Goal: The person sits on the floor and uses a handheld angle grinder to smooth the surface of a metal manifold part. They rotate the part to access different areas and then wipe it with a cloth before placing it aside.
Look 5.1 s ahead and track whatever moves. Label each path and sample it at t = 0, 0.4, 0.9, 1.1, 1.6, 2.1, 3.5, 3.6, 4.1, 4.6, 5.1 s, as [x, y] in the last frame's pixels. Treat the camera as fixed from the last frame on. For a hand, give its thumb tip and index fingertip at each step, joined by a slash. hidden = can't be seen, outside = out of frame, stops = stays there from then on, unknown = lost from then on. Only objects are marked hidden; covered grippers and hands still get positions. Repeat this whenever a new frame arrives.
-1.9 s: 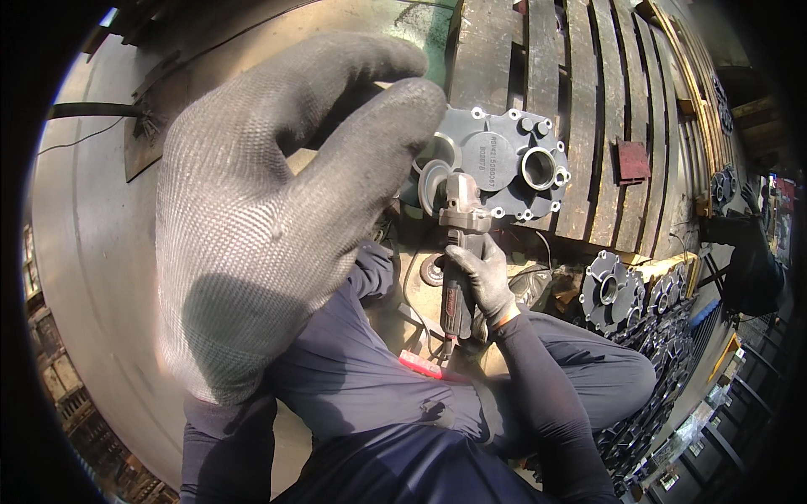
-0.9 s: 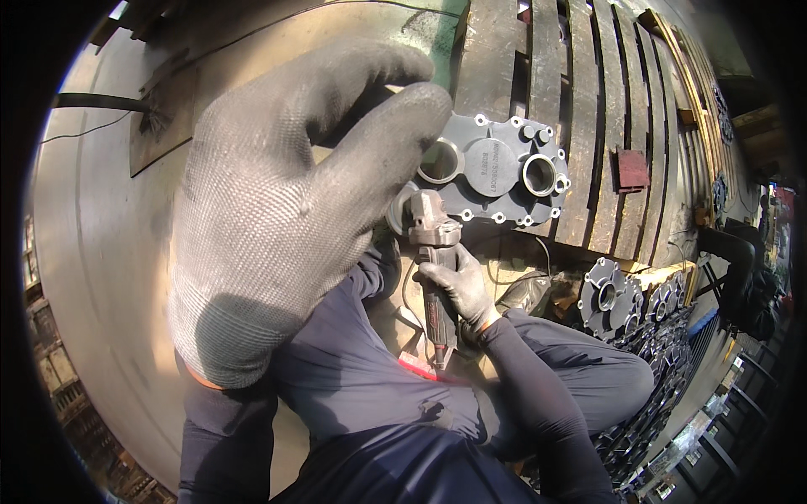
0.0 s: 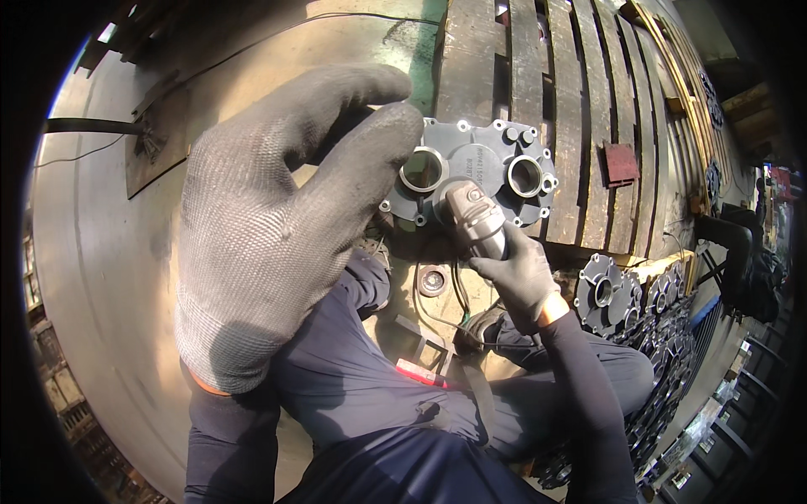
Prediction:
corded angle grinder: [489, 246] [482, 208] [466, 195] [517, 192] [597, 260] [578, 257] [598, 233] [595, 232] [588, 224] [576, 246] [591, 240]
left hand: [398, 121]/[398, 90] [433, 116]/[420, 79] [399, 121]/[398, 92] [407, 118]/[402, 94] [496, 146]/[470, 125] [602, 153]/[581, 117] [598, 180]/[590, 141] [597, 180]/[588, 142] [593, 173]/[585, 136] [598, 175]/[589, 139] [603, 177]/[592, 139]
right hand: [475, 259]/[489, 227] [471, 204]/[459, 185] [464, 168]/[445, 177] [524, 171]/[497, 171] [600, 245]/[595, 241] [570, 245]/[574, 239] [591, 239]/[599, 219] [586, 231]/[590, 214] [575, 209]/[571, 209] [581, 225]/[561, 228] [583, 222]/[580, 227]

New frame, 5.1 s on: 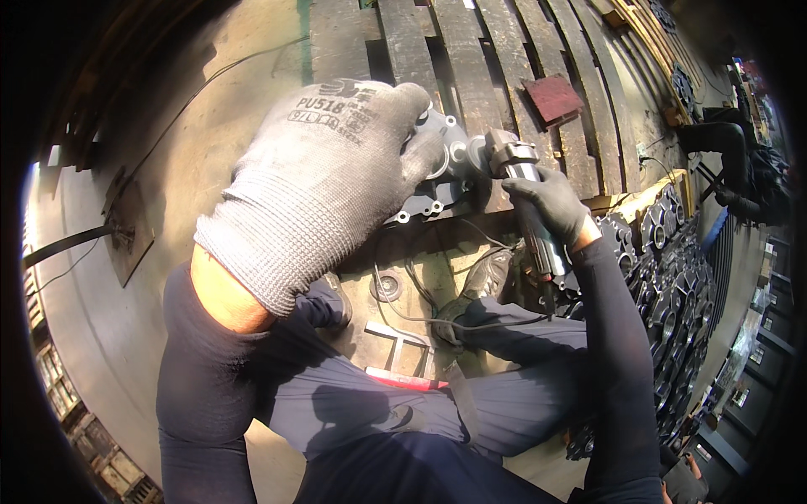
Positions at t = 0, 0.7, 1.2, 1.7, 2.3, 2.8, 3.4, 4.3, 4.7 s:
corded angle grinder: [527, 199] [525, 167] [545, 206] [509, 221] [523, 197] [531, 188] [557, 189] [640, 213] [630, 202]
gray oval metal manifold part: [396, 170] [396, 170] [396, 170] [396, 170] [396, 170] [396, 170] [396, 170] [369, 168] [360, 169]
left hand: [426, 140]/[408, 98] [428, 137]/[407, 103] [425, 141]/[405, 99] [433, 133]/[419, 92] [433, 136]/[409, 101] [443, 138]/[420, 97] [426, 114]/[404, 80] [308, 196]/[292, 190] [259, 186]/[270, 196]
right hand: [508, 183]/[512, 188] [494, 167]/[507, 157] [525, 202]/[533, 184] [494, 206]/[498, 199] [514, 216]/[518, 167] [528, 207]/[524, 159] [545, 199]/[556, 162] [671, 185]/[640, 174] [658, 170]/[623, 166]

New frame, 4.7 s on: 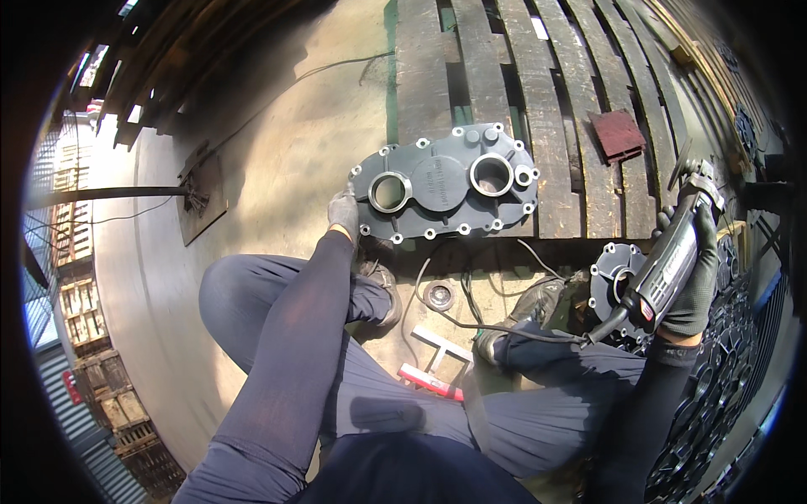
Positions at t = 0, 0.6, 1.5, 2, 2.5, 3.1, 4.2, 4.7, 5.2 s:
corded angle grinder: [678, 239] [663, 231] [653, 223] [678, 239] [708, 251] [703, 254] [664, 237] [644, 224] [623, 224]
gray oval metal manifold part: [443, 184] [456, 189] [445, 183] [482, 121] [576, 105] [549, 145] [455, 178] [487, 173] [487, 173]
left hand: [347, 180]/[355, 192] [361, 168]/[372, 181] [354, 162]/[360, 164] [424, 37]/[416, 44] [612, 30]/[618, 24] [492, 96]/[527, 63] [356, 149]/[367, 154] [391, 148]/[397, 154] [398, 59]/[394, 59]
right hand: [705, 207]/[676, 203] [685, 197]/[661, 199] [677, 190]/[652, 189] [712, 209]/[690, 197] [745, 226]/[715, 211] [738, 230]/[706, 213] [686, 205]/[667, 202] [657, 189]/[644, 197] [622, 193]/[620, 195]

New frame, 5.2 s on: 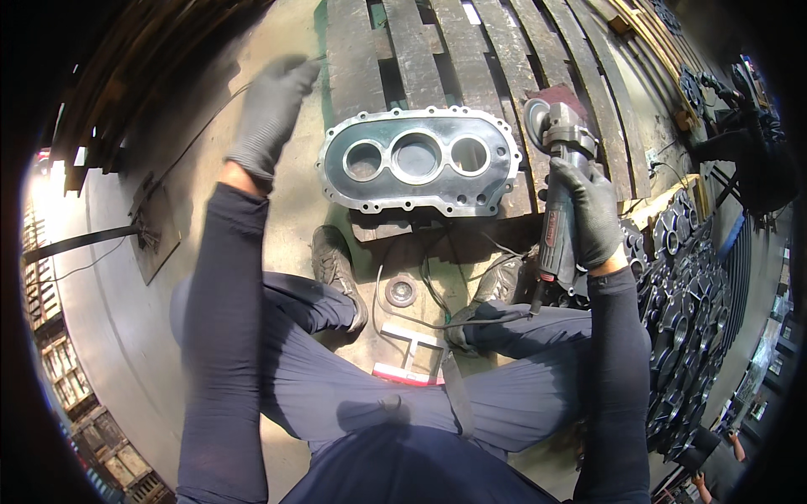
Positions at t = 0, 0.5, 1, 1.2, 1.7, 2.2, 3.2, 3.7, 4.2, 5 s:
corded angle grinder: [564, 192] [529, 198] [473, 188] [461, 186] [447, 179] [432, 189] [438, 178] [465, 216] [444, 210] [499, 202]
left hand: [311, 65]/[308, 65] [328, 30]/[315, 39] [311, 21]/[297, 32] [293, 23]/[280, 35] [283, 27]/[263, 42] [294, 15]/[279, 35] [308, 39]/[289, 32] [308, 31]/[289, 25] [329, 12]/[314, 29] [344, 35]/[335, 31]
right hand: [557, 162]/[556, 164] [512, 178]/[517, 176] [455, 182]/[466, 178] [439, 183]/[456, 175] [422, 176]/[440, 170] [410, 199]/[429, 172] [413, 185]/[434, 162] [452, 232]/[462, 190] [437, 230]/[447, 199] [493, 221]/[501, 183]

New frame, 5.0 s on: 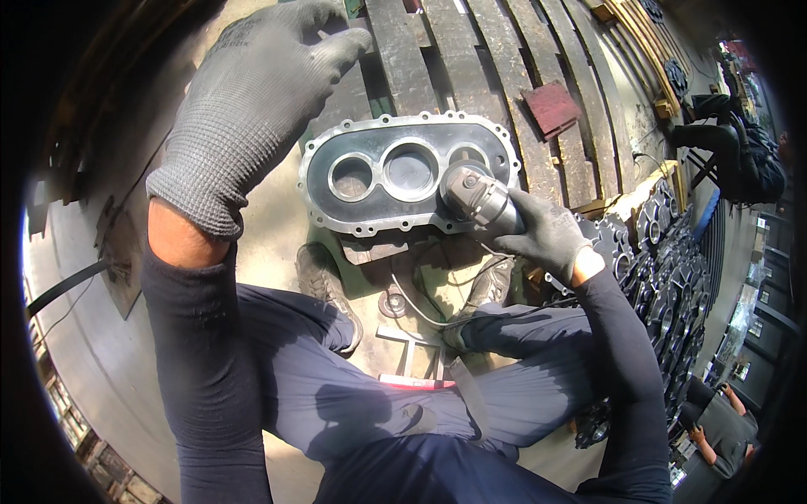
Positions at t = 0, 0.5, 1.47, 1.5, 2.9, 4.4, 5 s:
corded angle grinder: [506, 219] [524, 209] [529, 213] [530, 214] [534, 220] [531, 218] [450, 218]
left hand: [355, 41]/[334, 31] [361, 42]/[341, 30] [384, 41]/[353, 33] [384, 41]/[353, 33] [416, 52]/[389, 32] [429, 41]/[403, 24] [354, 9]/[328, 14]
right hand: [501, 240]/[507, 198] [514, 228]/[521, 183] [511, 205]/[515, 196] [512, 210]/[515, 202] [532, 236]/[536, 195] [523, 237]/[537, 202] [433, 238]/[447, 197]

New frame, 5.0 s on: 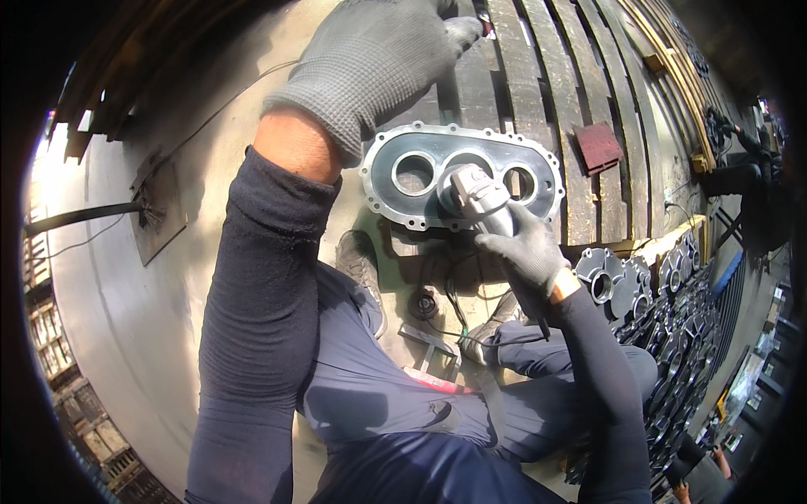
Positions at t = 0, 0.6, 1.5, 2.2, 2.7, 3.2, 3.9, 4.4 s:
corded angle grinder: [499, 227] [472, 210] [475, 205] [457, 207] [500, 192] [493, 194] [571, 251] [579, 263]
left hand: [482, 26]/[450, 23] [407, 5]/[391, 18] [396, 9]/[384, 19] [393, 12]/[381, 23] [390, 14]/[378, 23] [400, 3]/[383, 11] [423, 6]/[396, 6] [480, 22]/[453, 14]
right hand: [483, 241]/[499, 208] [454, 213]/[468, 196] [461, 227]/[471, 192] [460, 226]/[457, 189] [500, 215]/[500, 179] [502, 214]/[489, 171] [562, 255]/[565, 240] [573, 252]/[574, 246]

